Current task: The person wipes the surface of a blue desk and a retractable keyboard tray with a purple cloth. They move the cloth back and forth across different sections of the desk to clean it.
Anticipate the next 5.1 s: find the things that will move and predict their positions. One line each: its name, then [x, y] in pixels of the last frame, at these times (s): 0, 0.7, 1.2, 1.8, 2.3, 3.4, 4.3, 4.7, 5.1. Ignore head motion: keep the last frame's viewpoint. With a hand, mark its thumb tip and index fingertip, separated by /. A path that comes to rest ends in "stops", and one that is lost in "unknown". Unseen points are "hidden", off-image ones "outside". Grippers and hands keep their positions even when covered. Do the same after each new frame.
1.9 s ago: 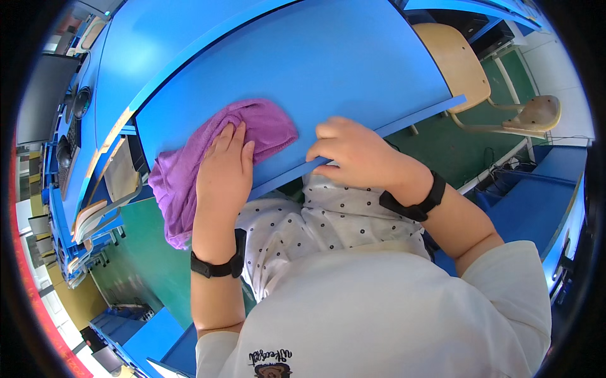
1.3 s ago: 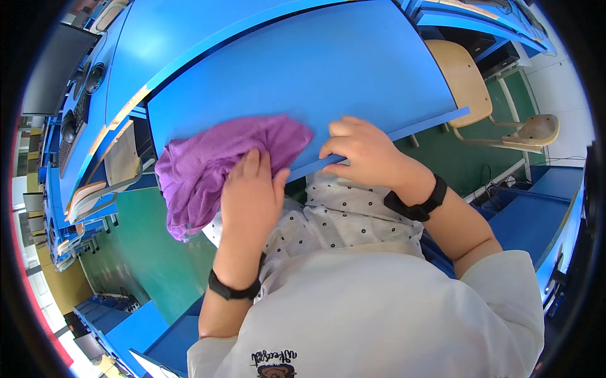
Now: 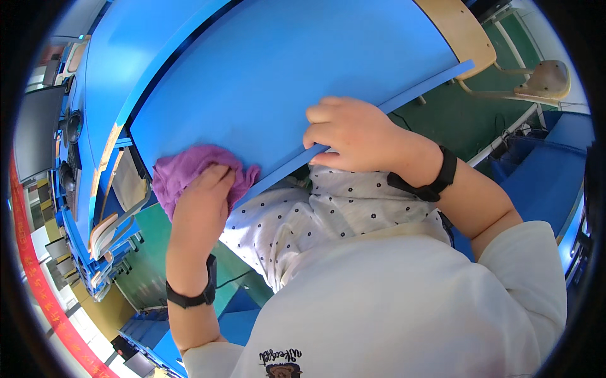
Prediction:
purple cloth: [197, 173] [205, 169] [203, 179] [196, 172] [207, 177] [199, 172] [208, 181] [207, 177] [203, 177]
left hand: [223, 198]/[233, 171] [239, 182]/[240, 162] [247, 182]/[244, 164] [233, 158]/[230, 136] [252, 168]/[251, 150] [239, 147]/[229, 125] [261, 176]/[252, 153] [246, 165]/[241, 143] [245, 157]/[235, 136]
right hand: [320, 160]/[316, 147] [318, 159]/[314, 146] [316, 160]/[313, 147] [304, 155]/[301, 142] [316, 155]/[314, 143] [308, 155]/[306, 141] [319, 159]/[316, 146] stops

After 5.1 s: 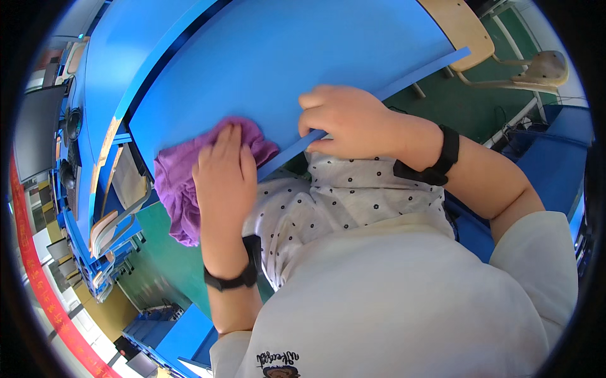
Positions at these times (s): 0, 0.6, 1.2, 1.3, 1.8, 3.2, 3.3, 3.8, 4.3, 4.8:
purple cloth: [203, 168] [206, 167] [205, 174] [202, 165] [206, 169] [215, 160] [216, 159] [209, 164] [218, 161] [223, 159]
left hand: [245, 148]/[235, 127] [248, 142]/[238, 122] [254, 160]/[247, 140] [245, 141]/[238, 122] [252, 147]/[242, 126] [270, 173]/[280, 140] [264, 179]/[272, 146] [246, 193]/[251, 161] [261, 179]/[266, 148] [274, 167]/[281, 137]

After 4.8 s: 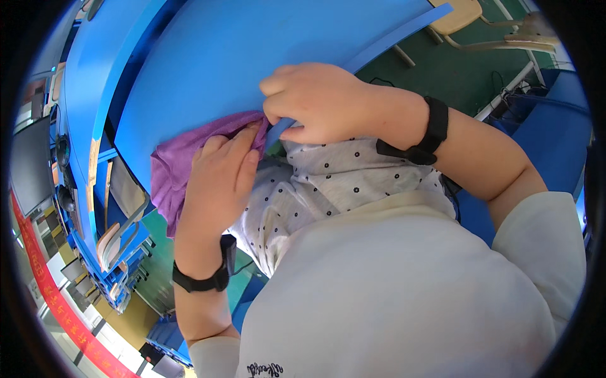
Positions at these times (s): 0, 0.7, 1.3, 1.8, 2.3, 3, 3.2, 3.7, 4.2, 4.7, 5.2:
purple cloth: [197, 159] [193, 165] [200, 161] [184, 179] [190, 181] [186, 173] [193, 177] [188, 173] [187, 169] [193, 165] [199, 148]
left hand: [249, 159]/[253, 127] [215, 190]/[221, 167] [241, 171]/[249, 141] [211, 195]/[214, 179] [241, 197]/[231, 167] [224, 157]/[212, 140] [228, 170]/[225, 157] [229, 171]/[228, 151] [198, 153]/[189, 137] [232, 174]/[227, 147] [188, 124]/[183, 109]
right hand: [289, 131]/[286, 120] [292, 132]/[289, 120] [296, 136]/[290, 121] [299, 137]/[297, 122] [299, 137]/[293, 124] [290, 132]/[286, 120] [296, 135]/[293, 123] [297, 133]/[294, 122] [288, 130]/[283, 118] [293, 132]/[289, 120] [289, 129]/[285, 119]

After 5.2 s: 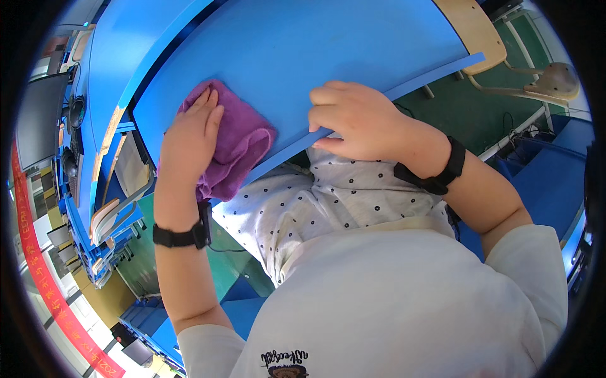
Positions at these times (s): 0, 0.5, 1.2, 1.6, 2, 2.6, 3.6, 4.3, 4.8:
purple cloth: [224, 142] [228, 139] [215, 156] [209, 117] [217, 115] [199, 138] [198, 112] [193, 104] [197, 151]
left hand: [219, 115]/[215, 99] [229, 112]/[230, 95] [245, 148]/[241, 128] [211, 82]/[200, 61] [224, 96]/[223, 67] [234, 121]/[239, 88] [196, 69]/[198, 41] [208, 48]/[206, 33] [253, 180]/[254, 153]
right hand: [322, 141]/[322, 131] [324, 143]/[325, 129] [333, 145]/[335, 132] [327, 143]/[327, 130] [337, 142]/[333, 127] [335, 145]/[331, 133] [335, 147]/[334, 134] [328, 146]/[328, 131] [327, 144]/[328, 130]

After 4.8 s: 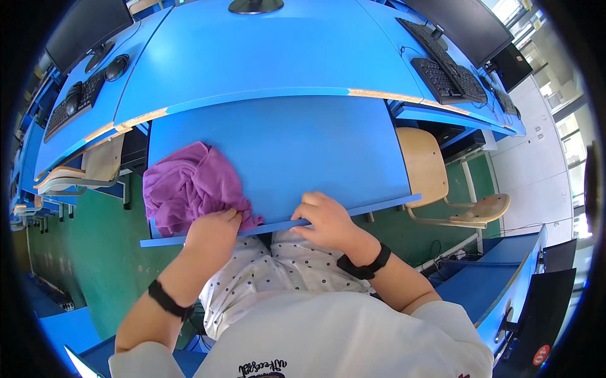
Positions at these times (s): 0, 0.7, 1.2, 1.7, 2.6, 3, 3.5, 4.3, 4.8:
purple cloth: [194, 189] [182, 185] [202, 187] [203, 187] [206, 188] [205, 168] [201, 189] [202, 190] [208, 192]
left hand: [228, 235]/[236, 215] [177, 192]/[198, 175] [238, 186]/[259, 171] [236, 197]/[257, 177] [231, 199]/[253, 176] [215, 155]/[240, 133] [221, 218]/[248, 203] [221, 223]/[246, 204] [237, 217]/[261, 204]

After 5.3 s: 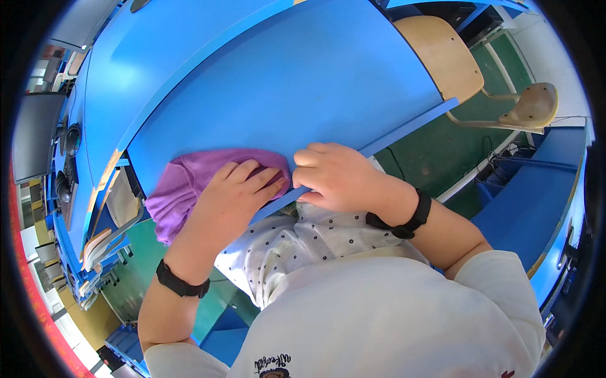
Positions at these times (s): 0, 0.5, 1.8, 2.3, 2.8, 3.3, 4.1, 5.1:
purple cloth: [208, 187] [213, 181] [195, 192] [199, 190] [205, 190] [210, 179] [215, 188] [214, 179]
left hand: [253, 199]/[280, 181] [261, 199]/[284, 182] [228, 218]/[249, 194] [234, 208]/[256, 178] [249, 190]/[267, 164] [263, 160]/[272, 137] [273, 190]/[291, 165] [219, 181]/[215, 146]
right hand: [306, 196]/[310, 185] [307, 197]/[314, 186] [306, 195]/[307, 182] [306, 191]/[309, 179] [304, 189]/[305, 176] [303, 185]/[304, 172] [306, 186]/[307, 174] [306, 192]/[308, 179]

